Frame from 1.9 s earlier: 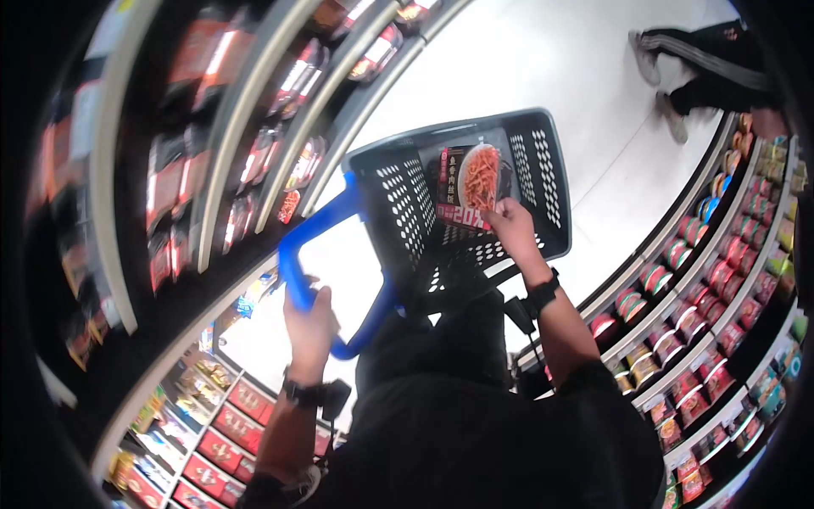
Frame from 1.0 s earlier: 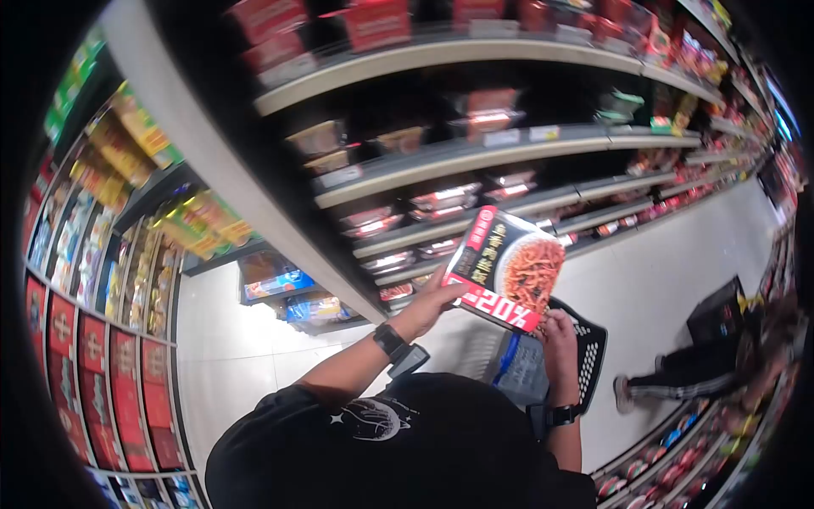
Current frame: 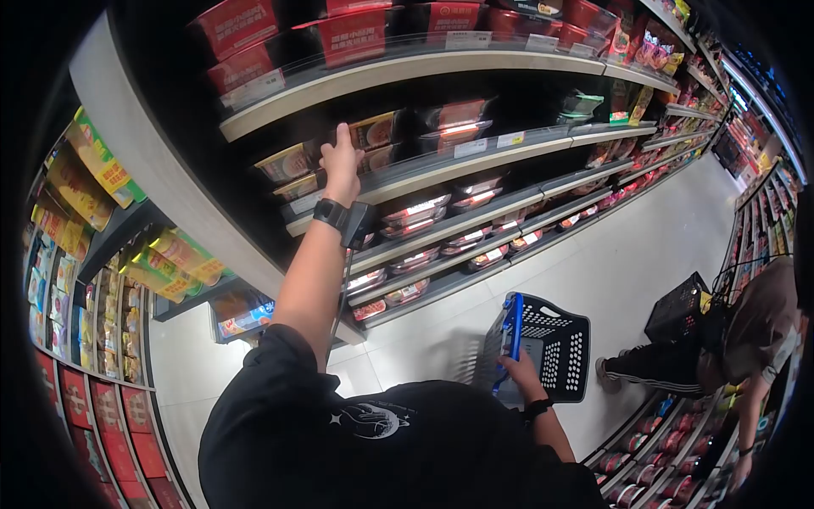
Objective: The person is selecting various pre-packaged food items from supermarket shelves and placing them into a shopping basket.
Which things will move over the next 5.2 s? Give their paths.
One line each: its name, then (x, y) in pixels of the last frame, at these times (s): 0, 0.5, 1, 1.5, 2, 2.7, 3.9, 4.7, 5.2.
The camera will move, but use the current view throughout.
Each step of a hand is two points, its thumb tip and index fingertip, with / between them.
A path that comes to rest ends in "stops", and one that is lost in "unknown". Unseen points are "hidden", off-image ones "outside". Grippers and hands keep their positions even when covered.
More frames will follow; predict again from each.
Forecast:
boxed instant rice meal: (371, 131) (391, 138) (391, 138) hidden hidden hidden hidden hidden hidden
black shopping basket with blue handle: (539, 352) (574, 344) (617, 303) (640, 252) (670, 229) (687, 202) (707, 179) (714, 171) (716, 165)
left hand: (341, 123)/(337, 142) (463, 232)/(458, 226) (613, 316)/(611, 300) (648, 251)/(643, 248) (675, 217)/(671, 213) (697, 192)/(691, 190) (714, 172)/(711, 172) (718, 166)/(716, 165) (720, 159)/(718, 158)
right hand: (501, 359)/(505, 349) (545, 367)/(544, 356) (633, 340)/(632, 333) (660, 279)/(658, 275) (679, 235)/(679, 233) (698, 207)/(697, 207) (715, 183)/(715, 182) (722, 172)/(721, 172) (722, 165)/(721, 165)

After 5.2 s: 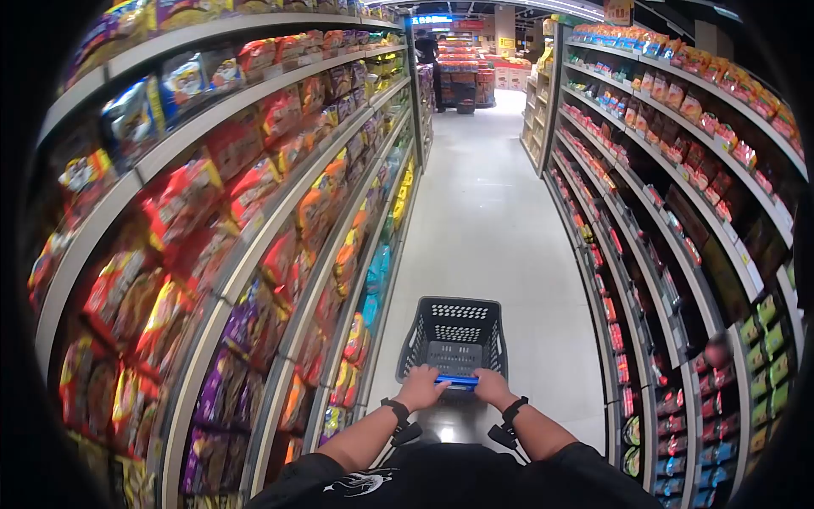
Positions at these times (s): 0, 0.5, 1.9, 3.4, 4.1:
black shopping basket with blue handle: (454, 344) (459, 276) (460, 175) (453, 131) (449, 121)
left hand: (447, 384)/(436, 375) (461, 266)/(452, 265) (459, 140)/(455, 141) (455, 104)/(452, 107) (448, 95)/(445, 97)
right hand: (476, 383)/(473, 379) (484, 271)/(480, 267) (472, 143)/(469, 143) (462, 106)/(461, 107) (461, 96)/(461, 98)

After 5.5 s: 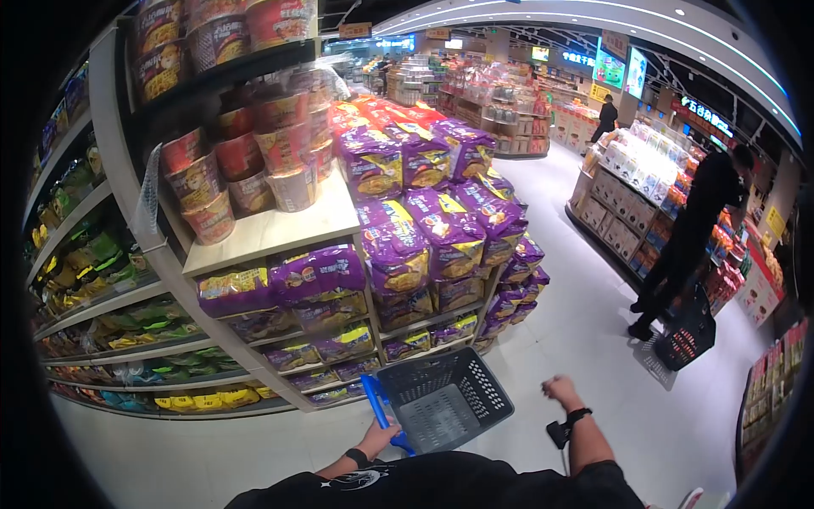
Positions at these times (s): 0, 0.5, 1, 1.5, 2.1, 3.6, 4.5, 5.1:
black shopping basket with blue handle: (441, 401) (461, 396) stops
purple instant noodle multipack: (493, 213) (493, 213) (493, 212) (507, 221) (573, 259) (533, 350) stops
left hand: (399, 425)/(392, 418) (374, 431)/(374, 432) (410, 507)/outside (448, 504)/(453, 508) (499, 380)/(507, 381) (490, 381)/(507, 364) (501, 381)/(502, 365) (486, 381)/(497, 364)
right hand: (543, 382)/(544, 387) (530, 188)/(537, 194) (498, 211)/(508, 208) (518, 197)/(518, 198) (610, 217)/(598, 220) (554, 303)/(547, 309) (566, 300)/(555, 304) (566, 299)/(559, 304)

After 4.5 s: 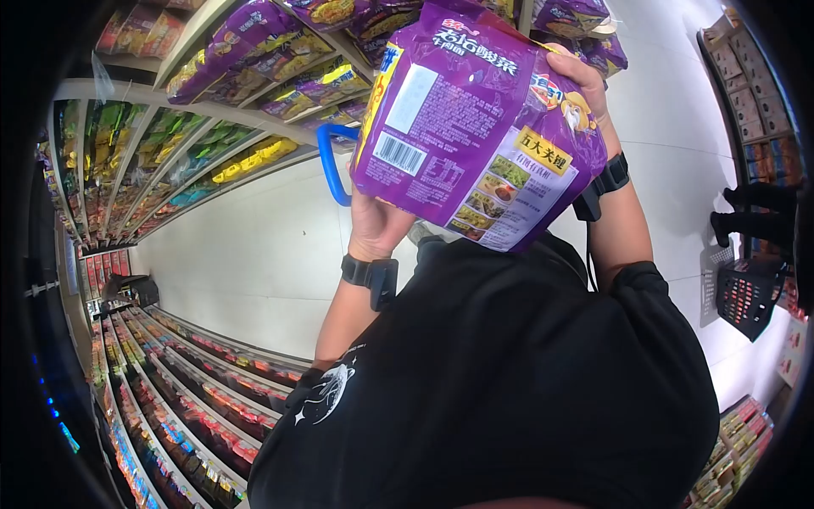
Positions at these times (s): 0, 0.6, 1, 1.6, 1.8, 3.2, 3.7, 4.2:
black shopping basket with blue handle: (401, 191) (401, 191) (401, 191) (447, 141) (448, 128) (430, 77) (425, 126) (307, 203)
purple instant noodle multipack: (473, 130) (475, 123) (474, 120) (548, 133) (529, 137) (336, 216) stops
left hand: (347, 162)/(400, 133) (352, 154)/(402, 129) (372, 141)/(417, 131) (364, 184)/(359, 189) (383, 178)/(376, 184) (402, 174)/(398, 183) (390, 168)/(393, 181) (305, 202)/(310, 209)
right hand: (552, 54)/(522, 52) (544, 49)/(522, 51) (499, 68)/(491, 77) (546, 128)/(556, 137) (531, 129)/(542, 136) (498, 182)/(499, 181) (561, 196)/(558, 198) (516, 220)/(515, 222)

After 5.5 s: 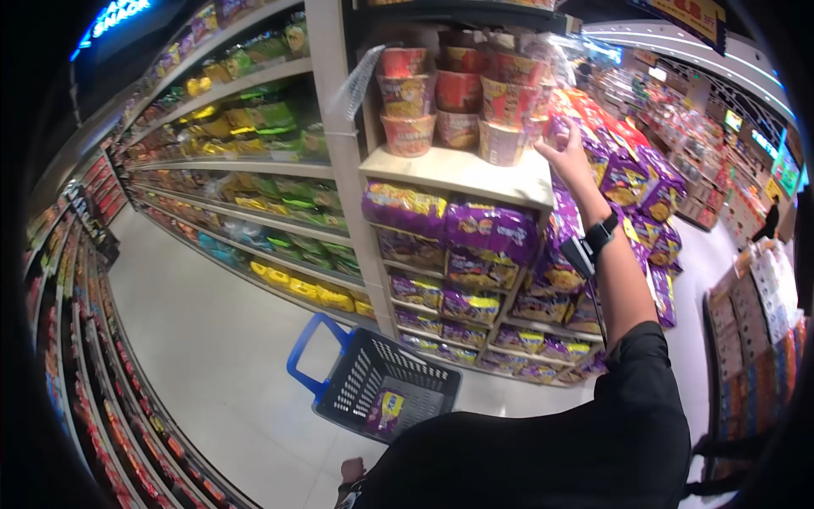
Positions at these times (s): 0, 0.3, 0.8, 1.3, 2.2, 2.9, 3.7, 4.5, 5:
wrapped bundle of noodle cups: (507, 108) (507, 107) (516, 111) (461, 214) (425, 340) (422, 320) (397, 319) (416, 314) (412, 319)
left hand: (365, 467)/(359, 465) (347, 464)/(348, 467) (361, 455)/(364, 458) (369, 335)/(391, 321) (419, 370)/(406, 339) (407, 342)/(386, 324) (424, 358)/(376, 321) (439, 372)/(380, 318) (438, 369)/(376, 318)
right hand: (537, 143)/(564, 117) (511, 70)/(546, 57) (532, 71)/(557, 68) (530, 132)/(501, 125) (441, 261)/(416, 270) (454, 274)/(414, 288) (438, 313)/(408, 294) (453, 311)/(411, 308) (455, 299)/(407, 307)

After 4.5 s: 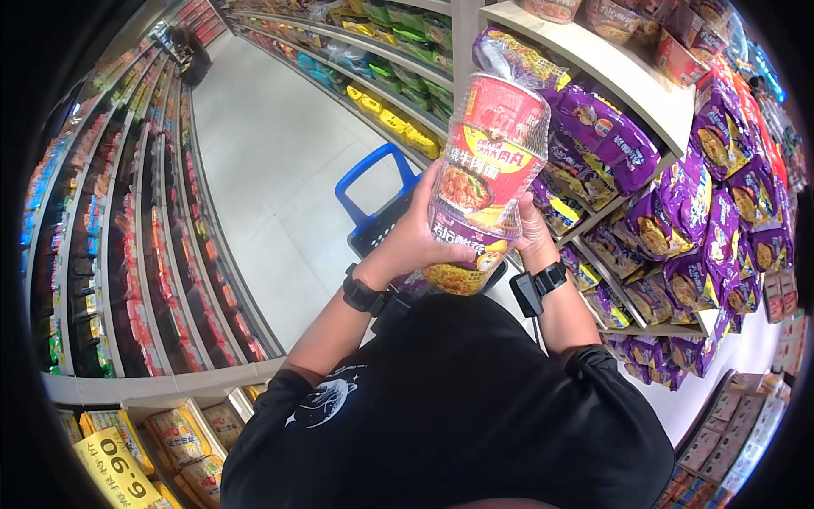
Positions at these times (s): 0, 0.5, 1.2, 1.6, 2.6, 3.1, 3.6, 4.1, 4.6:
wrapped bundle of noodle cups: (487, 181) (483, 185) (467, 192) (436, 194) (400, 226) (453, 261) (437, 273) (432, 289) (432, 286)
left hand: (474, 255)/(441, 162) (476, 251)/(436, 161) (438, 206)/(441, 177) (424, 237)/(439, 183) (391, 264)/(372, 211) (341, 362)/(342, 365) (376, 462)/(374, 458) (357, 450)/(357, 447) (339, 384)/(338, 389)
right hand: (527, 194)/(483, 169) (536, 181)/(480, 166) (520, 170)/(467, 168) (481, 180)/(453, 160) (406, 238)/(387, 169) (449, 266)/(464, 226) (430, 284)/(450, 265) (428, 311)/(432, 304) (462, 313)/(466, 315)

